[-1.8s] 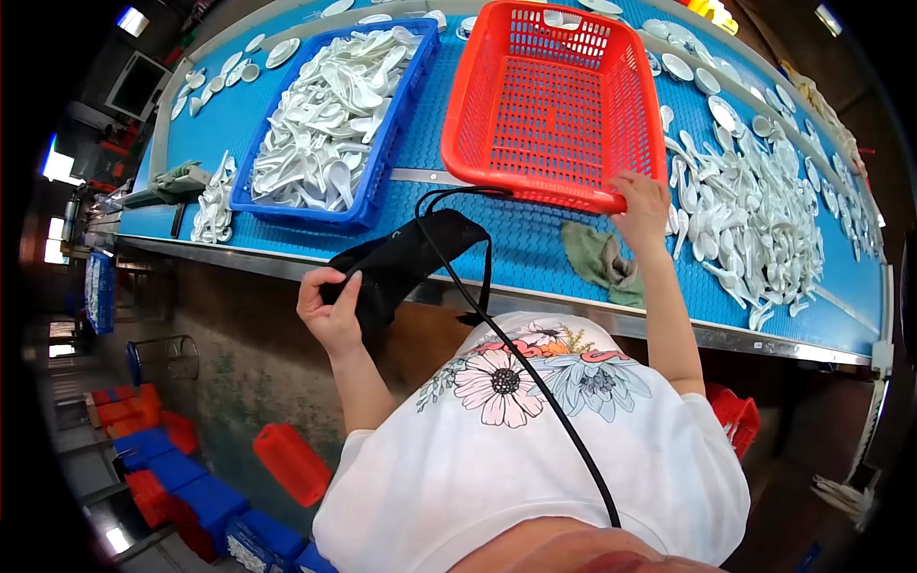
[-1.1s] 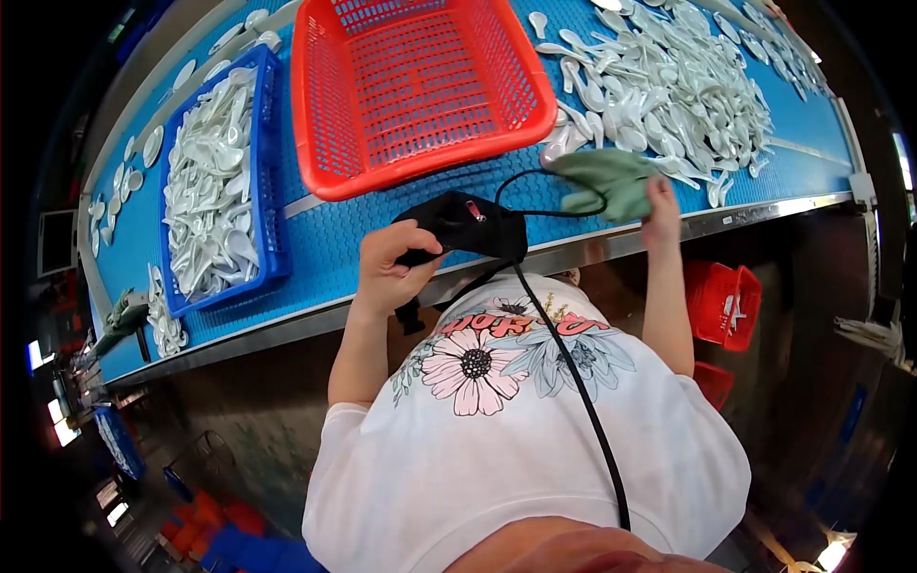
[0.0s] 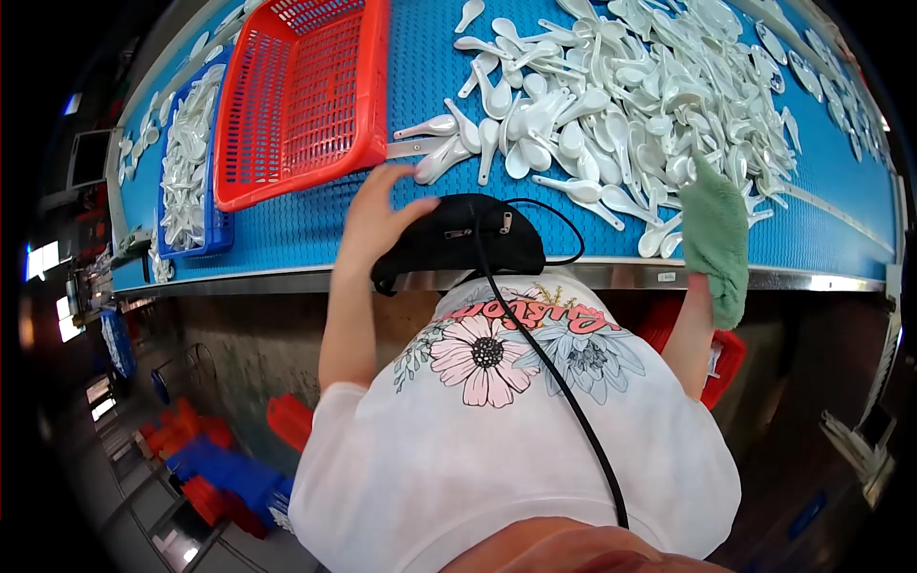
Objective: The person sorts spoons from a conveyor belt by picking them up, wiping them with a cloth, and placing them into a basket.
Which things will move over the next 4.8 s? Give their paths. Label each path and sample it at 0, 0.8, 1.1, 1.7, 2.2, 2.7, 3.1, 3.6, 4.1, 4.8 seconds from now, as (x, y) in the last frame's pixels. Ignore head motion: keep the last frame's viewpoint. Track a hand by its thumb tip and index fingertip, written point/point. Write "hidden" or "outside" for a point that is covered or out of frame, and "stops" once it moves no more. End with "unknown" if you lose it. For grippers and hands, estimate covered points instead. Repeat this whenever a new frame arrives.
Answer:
green cloth: (715, 236) (659, 180) (587, 172) (598, 202) (609, 201) (539, 187) (554, 177) (608, 205) (603, 199) (595, 190)
bunch of white spoons: hidden (484, 118) (514, 154) (534, 171) (308, 102) (299, 94) stops
bunch of white spoons: hidden hidden (438, 155) (438, 155) (438, 155) (427, 164) (418, 169) (441, 156) (477, 137) (381, 111)
left hand: (432, 206)/(413, 173) (486, 107)/(481, 102) (515, 125)/(520, 119) (527, 144)/(539, 136) (291, 87)/(285, 79) (479, 171)/(458, 129) (448, 163)/(444, 141) (443, 146)/(436, 133) (479, 149)/(512, 132) (376, 95)/(386, 88)
right hand: (713, 203)/(714, 178) (650, 162)/(645, 137) (553, 167)/(555, 134) (571, 195)/(576, 166) (585, 196)/(586, 164) (516, 178)/(504, 154) (525, 162)/(519, 136) (602, 172)/(588, 159) (596, 176)/(582, 161) (571, 175)/(567, 149)

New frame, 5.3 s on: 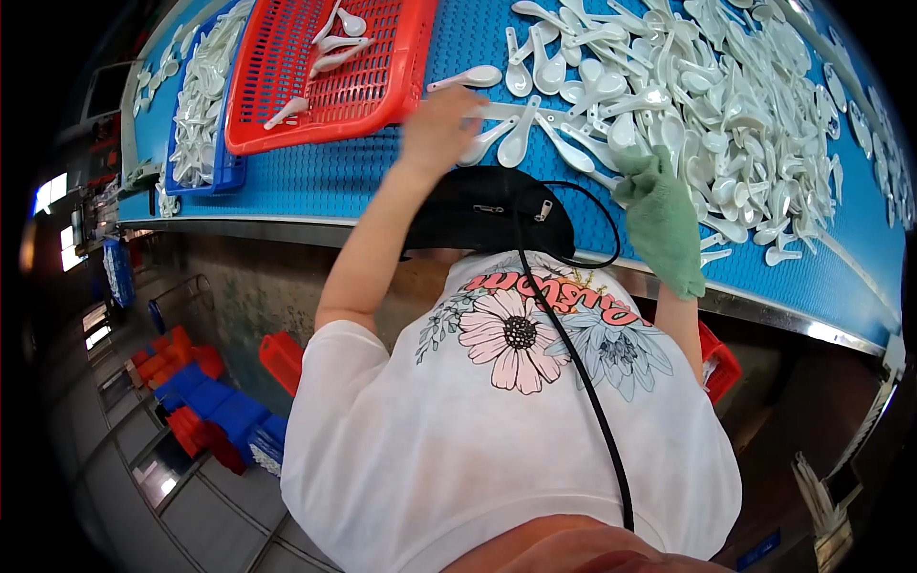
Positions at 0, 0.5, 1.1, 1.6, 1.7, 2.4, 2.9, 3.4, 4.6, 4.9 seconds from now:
green cloth: (661, 218) (644, 214) (646, 214) (648, 222) (646, 219) (611, 200) (648, 232) (649, 220) (655, 216) (643, 210)
bunch of white spoons: (473, 79) (482, 76) (510, 114) (332, 59) (318, 78) stops
bunch of white spoons: hidden hidden hidden hidden hidden hidden hidden (561, 137) (473, 93) (499, 79)
left hand: (478, 121)/(482, 98) (473, 96)/(475, 81) (508, 111)/(514, 108) (332, 44)/(291, 44) (442, 71)/(422, 53) (586, 144)/(573, 135) (561, 157)/(558, 144) (526, 150)/(526, 145) (471, 53)/(457, 62) (520, 45)/(499, 56)
right hand: (645, 189)/(638, 165) (626, 183)/(622, 159) (625, 183)/(621, 160) (627, 188)/(623, 165) (624, 185)/(618, 162) (587, 163)/(580, 142) (631, 192)/(631, 168) (631, 192)/(632, 169) (623, 193)/(629, 170) (608, 187)/(621, 184)

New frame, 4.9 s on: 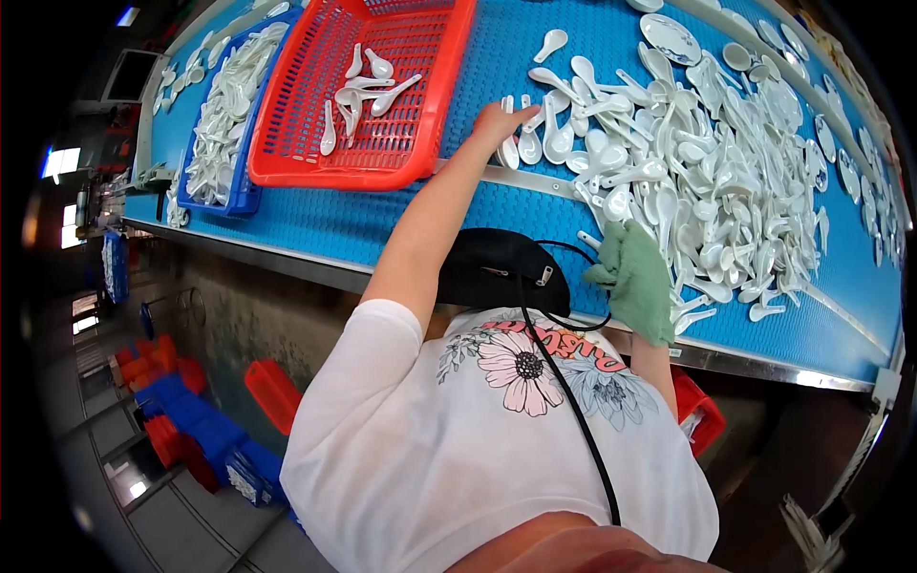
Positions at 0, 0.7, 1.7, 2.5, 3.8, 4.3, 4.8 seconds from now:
green cloth: (635, 279) (626, 241) (680, 293) (649, 283) (616, 265) (623, 265) (606, 266)
bunch of white spoons: (509, 140) (530, 207) (347, 108) (372, 132) stops
white ceramic spoon: hidden hidden hidden (539, 177) (550, 249) (529, 209) (507, 205)
white ceramic spoon: hidden hidden hidden hidden (579, 206) (582, 218) (564, 223)
left hand: (534, 114)/(513, 121) (547, 195)/(540, 196) (347, 81)/(329, 77) (549, 158)/(538, 154) (584, 201)/(590, 203) (526, 151)/(553, 158) (519, 161)/(542, 174)
right hand: (605, 258)/(617, 255) (606, 220)/(604, 215) (693, 247)/(675, 241) (663, 244)/(644, 248) (606, 230)/(586, 209) (622, 238)/(605, 216) (591, 236)/(576, 222)

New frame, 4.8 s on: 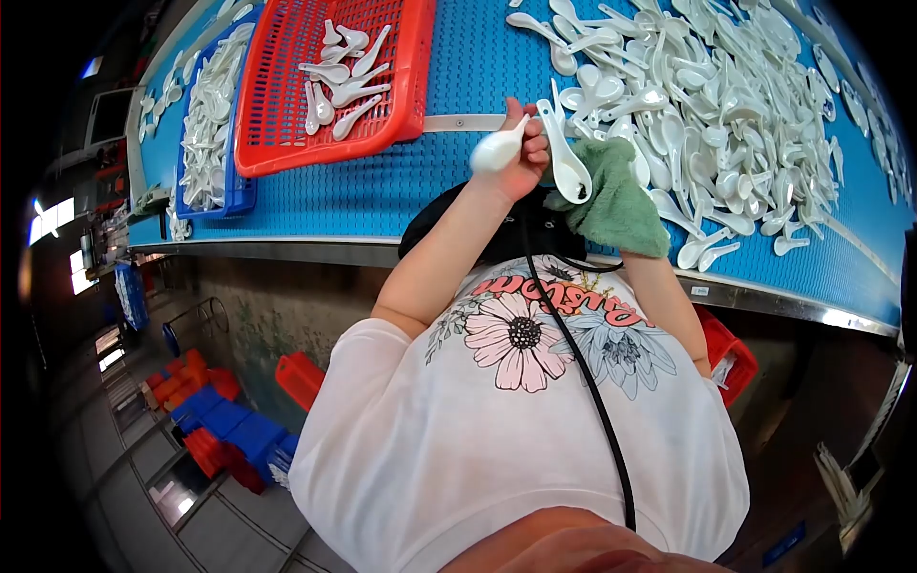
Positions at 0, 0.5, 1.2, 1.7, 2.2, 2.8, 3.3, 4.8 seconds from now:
green cloth: (616, 198) (599, 217) (551, 194) (491, 152) (421, 137) (553, 172) (713, 262) (705, 235)
white ceramic spoon: (565, 158) (548, 180) (327, 221) (210, 251) hidden hidden hidden hidden
left hand: (506, 99)/(533, 110) (551, 143)/(531, 137) (320, 249)/(331, 248) (211, 255)/(216, 254) (198, 232)/(203, 244) (223, 218)/(211, 221) (559, 116)/(578, 101) (599, 125)/(598, 102)
right hand: (595, 167)/(577, 155) (569, 211)/(561, 178) (519, 144)/(498, 152) (465, 128)/(455, 102) (410, 118)/(404, 91) (565, 111)/(530, 113) (709, 232)/(726, 198) (713, 210)/(713, 187)

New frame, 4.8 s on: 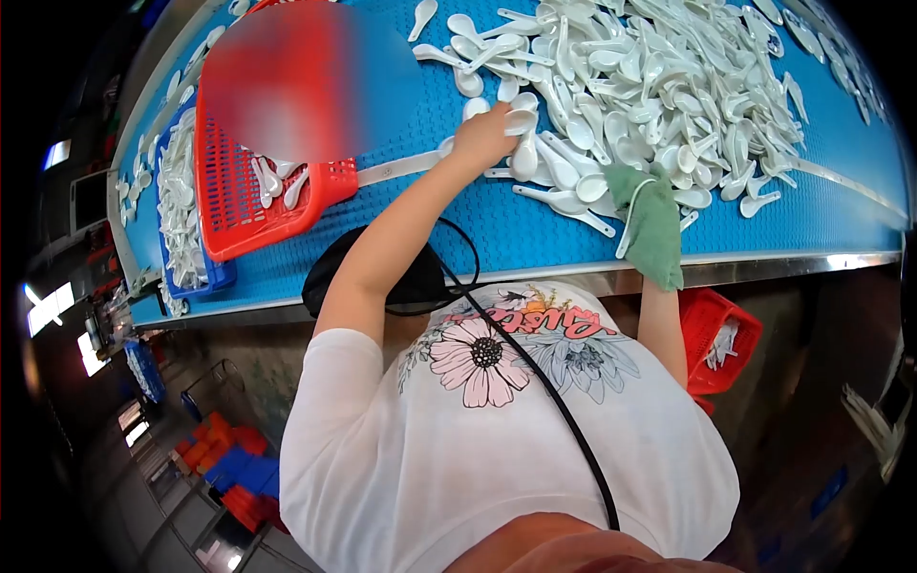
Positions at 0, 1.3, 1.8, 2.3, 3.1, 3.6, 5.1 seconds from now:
green cloth: (649, 222) (621, 213) (574, 201) (530, 207) (499, 210) (541, 209) (586, 227)
white ceramic spoon: hidden (413, 151) (428, 154) (479, 172) (296, 205) (296, 205) hidden
bunch of white spoons: hidden (386, 236) (386, 236) (404, 229) (419, 224) (450, 215) (501, 203)
left hand: (515, 138)/(510, 115) (390, 149)/(370, 115) (427, 175)/(433, 163) (471, 184)/(468, 160) (407, 222)/(407, 212) (435, 207)/(433, 199) (488, 204)/(487, 192)
right hand: (652, 194)/(649, 169) (596, 179)/(595, 173) (547, 189)/(546, 170) (492, 209)/(482, 189) (474, 203)/(465, 187) (505, 208)/(491, 187) (554, 209)/(548, 195)

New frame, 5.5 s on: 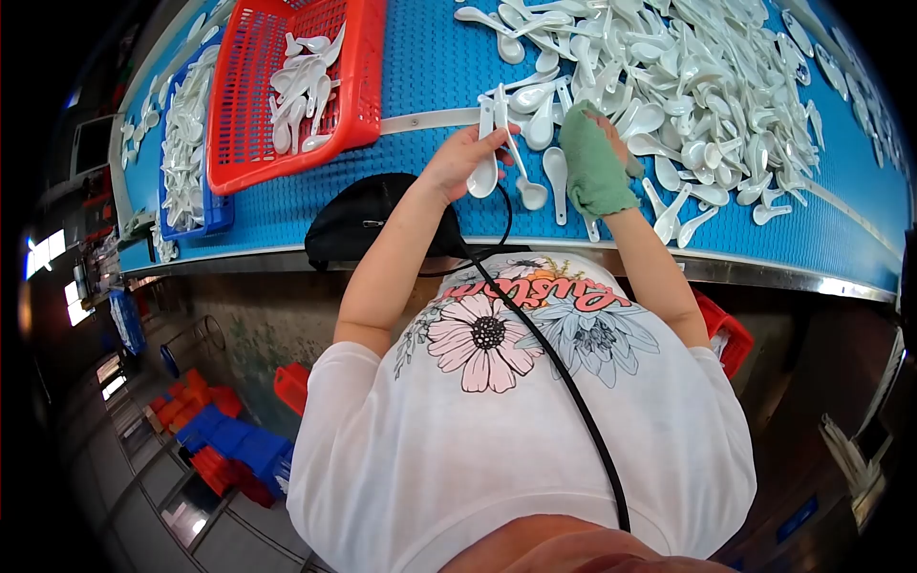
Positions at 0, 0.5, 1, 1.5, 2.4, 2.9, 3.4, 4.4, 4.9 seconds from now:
green cloth: (596, 160) (611, 184) (577, 203) (650, 169) (595, 151) (586, 171) (576, 170) (595, 168) (574, 149)
bunch of white spoons: (490, 143) (485, 142) (379, 81) hidden hidden hidden hidden hidden hidden
white ceramic spoon: hidden hidden hidden hidden (475, 89) (444, 91) (507, 87) (485, 94) (396, 62)
white ceramic spoon: hidden hidden hidden hidden hidden hidden (565, 119) (533, 154) (472, 112)
left hand: (505, 131)/(517, 132) (479, 127)/(507, 137) (355, 69)/(400, 59) (459, 59)/(439, 32) (470, 103)/(474, 109) (447, 100)/(473, 108) (513, 100)/(528, 108) (503, 142)/(505, 111) (425, 98)/(417, 74)
right hand: (583, 133)/(585, 120) (588, 165)/(582, 144) (553, 197)/(543, 188) (633, 144)/(637, 126) (567, 134)/(554, 102) (558, 158)/(551, 144) (565, 139)/(544, 131) (567, 164)/(563, 137) (541, 149)/(529, 130)

